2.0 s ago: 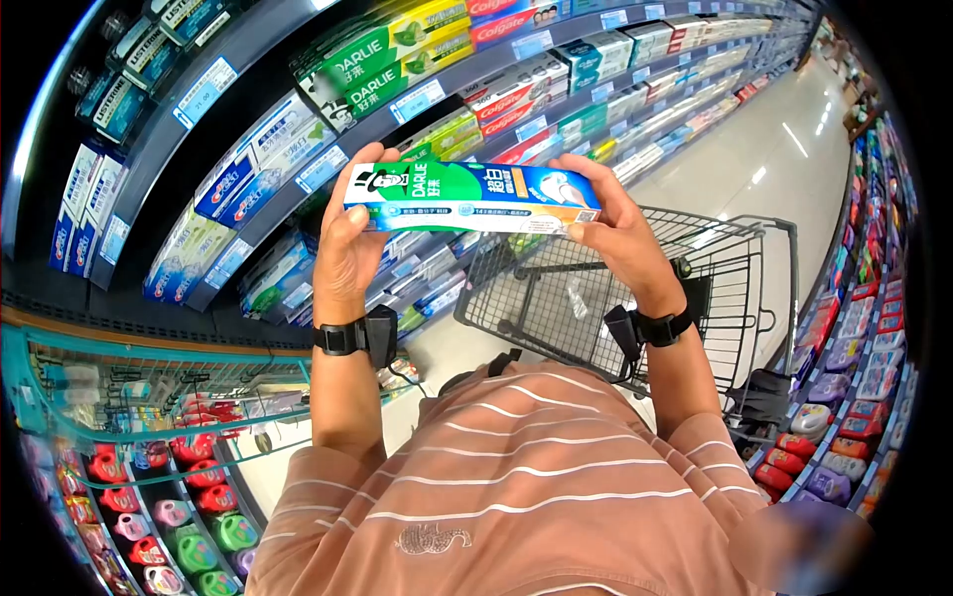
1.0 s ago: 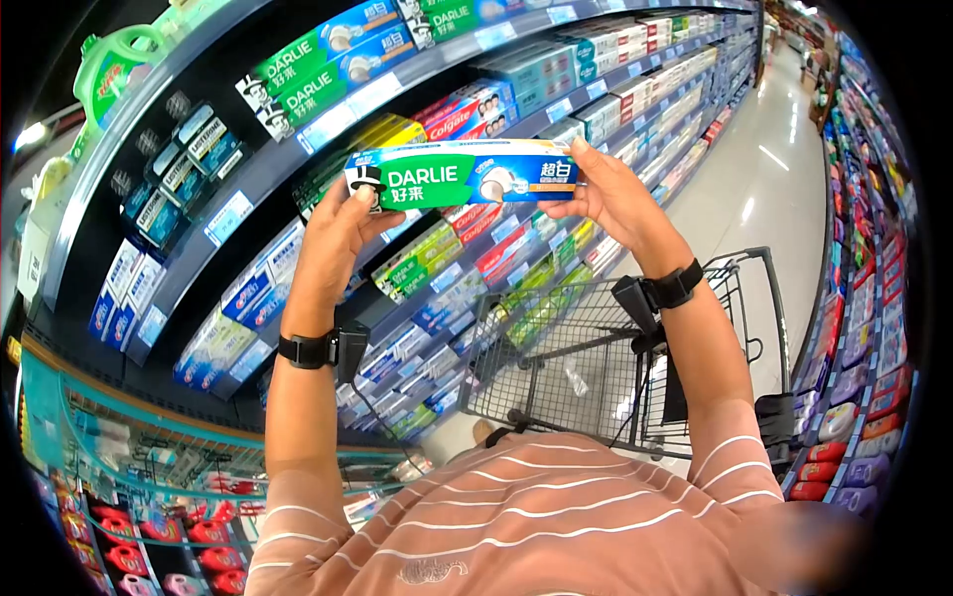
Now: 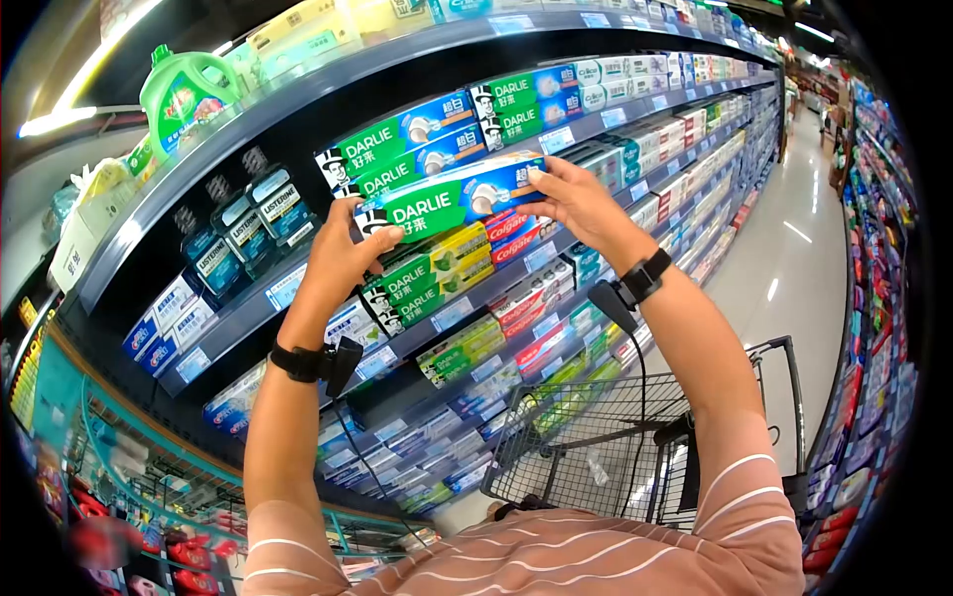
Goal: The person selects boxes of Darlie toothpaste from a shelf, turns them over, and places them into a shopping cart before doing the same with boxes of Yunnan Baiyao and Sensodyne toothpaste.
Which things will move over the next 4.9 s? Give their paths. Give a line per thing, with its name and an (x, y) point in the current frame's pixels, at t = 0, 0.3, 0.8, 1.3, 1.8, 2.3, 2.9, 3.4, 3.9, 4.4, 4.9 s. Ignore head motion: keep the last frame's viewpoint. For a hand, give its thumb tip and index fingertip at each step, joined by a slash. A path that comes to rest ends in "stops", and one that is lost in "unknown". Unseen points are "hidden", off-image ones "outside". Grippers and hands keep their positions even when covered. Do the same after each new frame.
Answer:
green and blue Darlie toothpaste box: (451, 200) (424, 168) (415, 161) (412, 159) (410, 160) (409, 163) (414, 169) hidden hidden hidden hidden
left hand: (398, 232)/(368, 209) (377, 196)/(345, 183) (369, 185)/(336, 179) (365, 185)/(331, 182) (365, 188)/(329, 181) (363, 188)/(325, 184) (362, 191)/(338, 179) (459, 377)/(450, 366) (394, 367)/(379, 354) (395, 377)/(380, 355) (398, 374)/(389, 350)
right hand: (533, 169)/(518, 164) (497, 133)/(499, 127) (478, 131)/(484, 119) (478, 138)/(477, 127) (483, 131)/(481, 123) (475, 141)/(474, 125) (499, 158)/(490, 147) (542, 326)/(531, 319) (544, 400)/(536, 400) (545, 409)/(538, 412) (545, 422)/(538, 424)

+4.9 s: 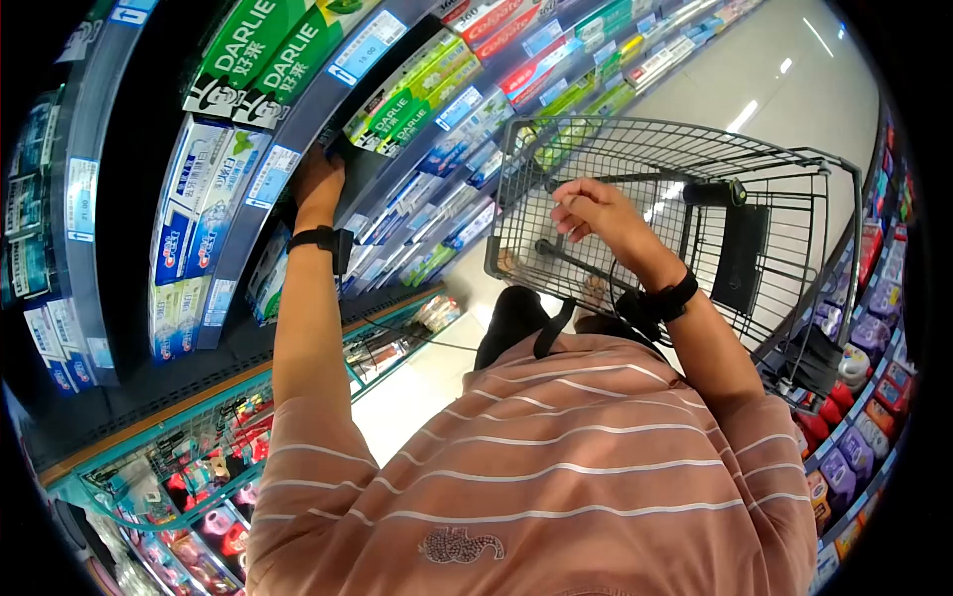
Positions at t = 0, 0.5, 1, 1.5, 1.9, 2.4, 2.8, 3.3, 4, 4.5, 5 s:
green and blue Darlie toothpaste box: hidden (337, 145) (336, 180) (358, 220) (461, 243) (507, 194) (506, 211) (505, 216) (494, 187) (485, 206) (506, 239)
left hand: (334, 155)/(311, 129) (337, 149)/(321, 124) (337, 194)/(328, 164) (387, 232)/(379, 191) (437, 210)/(412, 142) (438, 275)/(393, 208) (392, 270)/(390, 218) (388, 279)/(386, 224) (371, 285)/(340, 208) (377, 294)/(316, 222) (329, 311)/(342, 254)
right hand: (568, 200)/(557, 200) (559, 209)/(550, 212) (551, 217)/(542, 217) (468, 248)/(462, 185) (503, 199)/(498, 182) (621, 135)/(579, 138) (643, 144)/(590, 152) (637, 154)/(594, 159) (670, 155)/(615, 85) (651, 181)/(606, 102) (664, 172)/(621, 94)

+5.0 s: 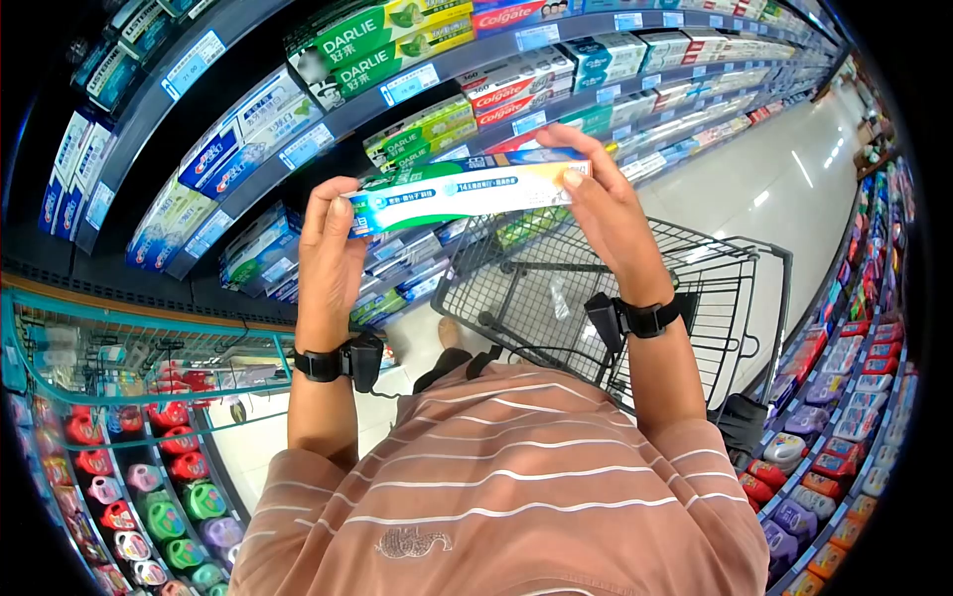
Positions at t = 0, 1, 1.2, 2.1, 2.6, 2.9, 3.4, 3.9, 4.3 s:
green and blue Darlie toothpaste box: (468, 191) (448, 188) (441, 176) (430, 193) (444, 183) (441, 170) (408, 87) outside hidden
left hand: (345, 201)/(362, 182) (331, 154)/(343, 122) (319, 154)/(365, 139) (384, 140)/(439, 145) (442, 132)/(461, 128) (448, 153)/(436, 135) (319, 86)/(318, 63) outside unknown
right hand: (567, 169)/(552, 131) (524, 229)/(516, 184) (515, 231)/(517, 173) (452, 199)/(456, 191) (433, 179)/(438, 156) (419, 201)/(440, 138) (458, 134)/(450, 53) outside unknown

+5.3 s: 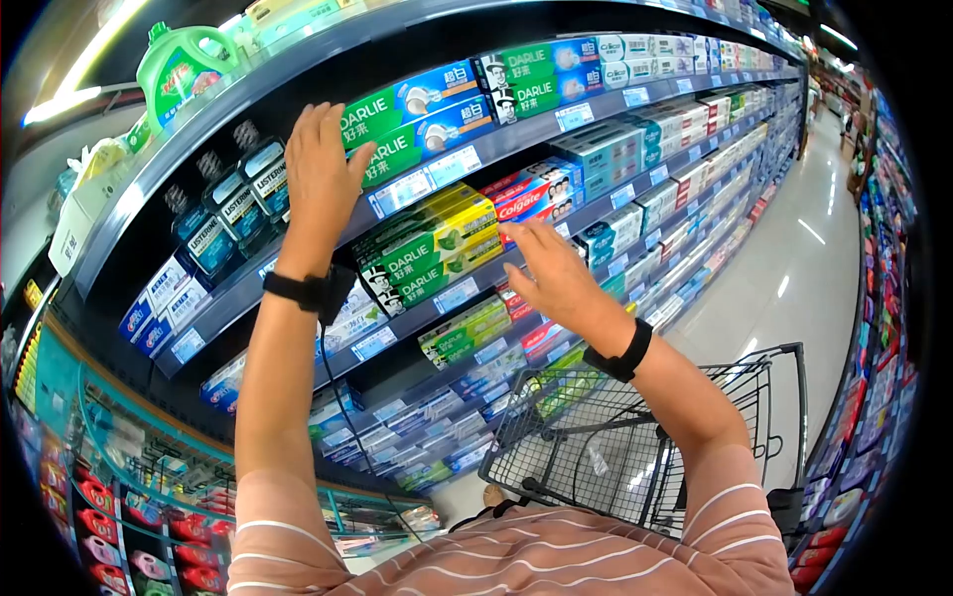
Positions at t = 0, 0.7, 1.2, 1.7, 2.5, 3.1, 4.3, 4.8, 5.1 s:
green and blue Darlie toothpaste box: hidden hidden hidden hidden (396, 406) (479, 439) (502, 411) stops
left hand: (365, 143)/(341, 105) (398, 385)/(386, 375) (391, 338)/(373, 320) (399, 333)/(386, 314) (397, 397)/(396, 399) (481, 436)/(478, 420) (422, 420)/(433, 414) stops
right hand: (513, 268)/(507, 228) (515, 409)/(515, 396) (520, 422)/(521, 413) (526, 435)/(527, 426) (510, 430)/(509, 421) (514, 393)/(505, 388) (562, 398)/(550, 380) (555, 408)/(545, 387) (556, 411)/(545, 388)

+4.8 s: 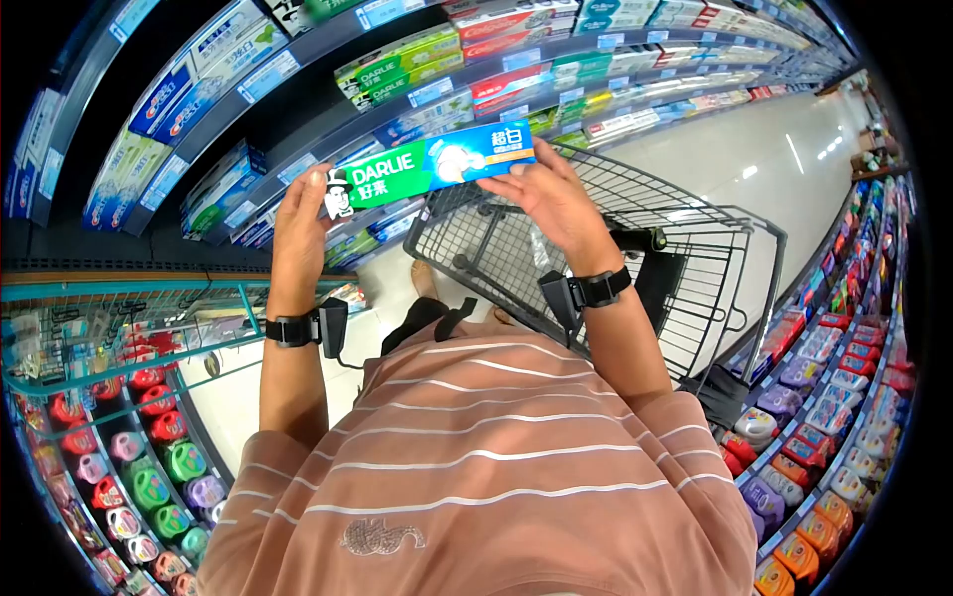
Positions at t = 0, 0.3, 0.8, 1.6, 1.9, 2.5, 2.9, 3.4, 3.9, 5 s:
green and blue Darlie toothpaste box: (429, 165) (432, 166) (431, 165) (435, 163) (438, 155) (436, 157) (436, 154) (437, 140) (454, 57) hidden
left hand: (313, 174)/(334, 169) (312, 175)/(334, 168) (309, 175)/(333, 168) (313, 173)/(335, 168) (318, 167)/(343, 164) (323, 159)/(349, 148) (322, 159)/(346, 148) (314, 152)/(333, 132) (329, 85)/(327, 56) unknown
right hand: (518, 166)/(505, 137) (519, 171)/(505, 137) (533, 171)/(506, 131) (532, 169)/(511, 131) (524, 159)/(515, 118) (537, 130)/(517, 143) (536, 127)/(512, 140) (538, 131)/(523, 105) (598, 57)/(578, 16) unknown

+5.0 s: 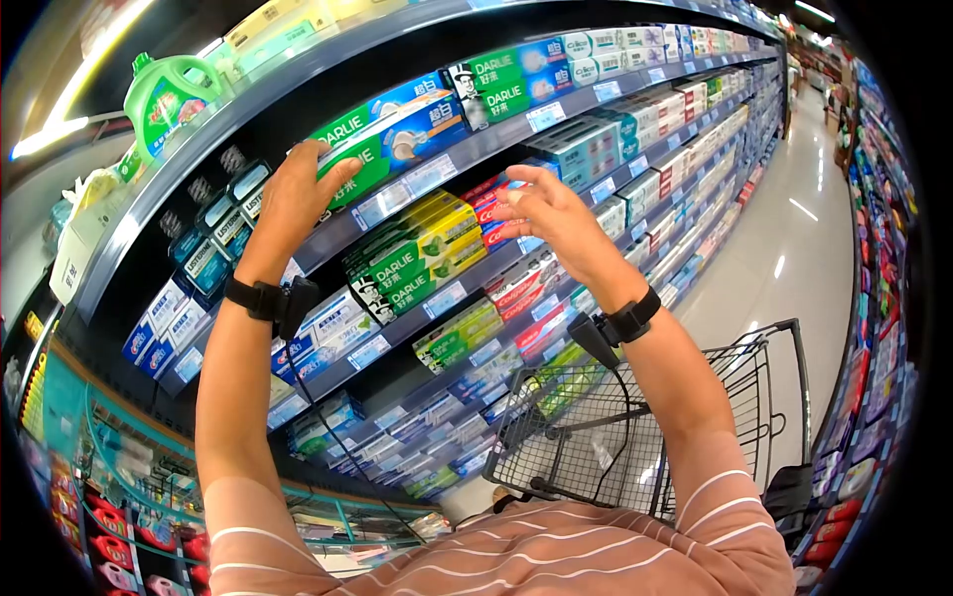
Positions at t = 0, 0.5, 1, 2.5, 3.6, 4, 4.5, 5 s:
green and blue Darlie toothpaste box: (387, 146) (386, 144) (387, 146) (477, 198) (456, 199) (415, 184) (372, 162) (369, 159)
left hand: (355, 161)/(327, 152) (353, 160)/(329, 150) (355, 163)/(331, 150) (327, 132)/(321, 123) (422, 225)/(414, 183) (388, 208)/(380, 169) (358, 187)/(344, 152) (360, 184)/(343, 151)
right hand: (512, 190)/(508, 175) (506, 210)/(501, 194) (503, 218)/(496, 203) (498, 190)/(479, 191) (475, 194)/(452, 195) (440, 183)/(424, 197) (453, 184)/(453, 191) (519, 176)/(519, 186)

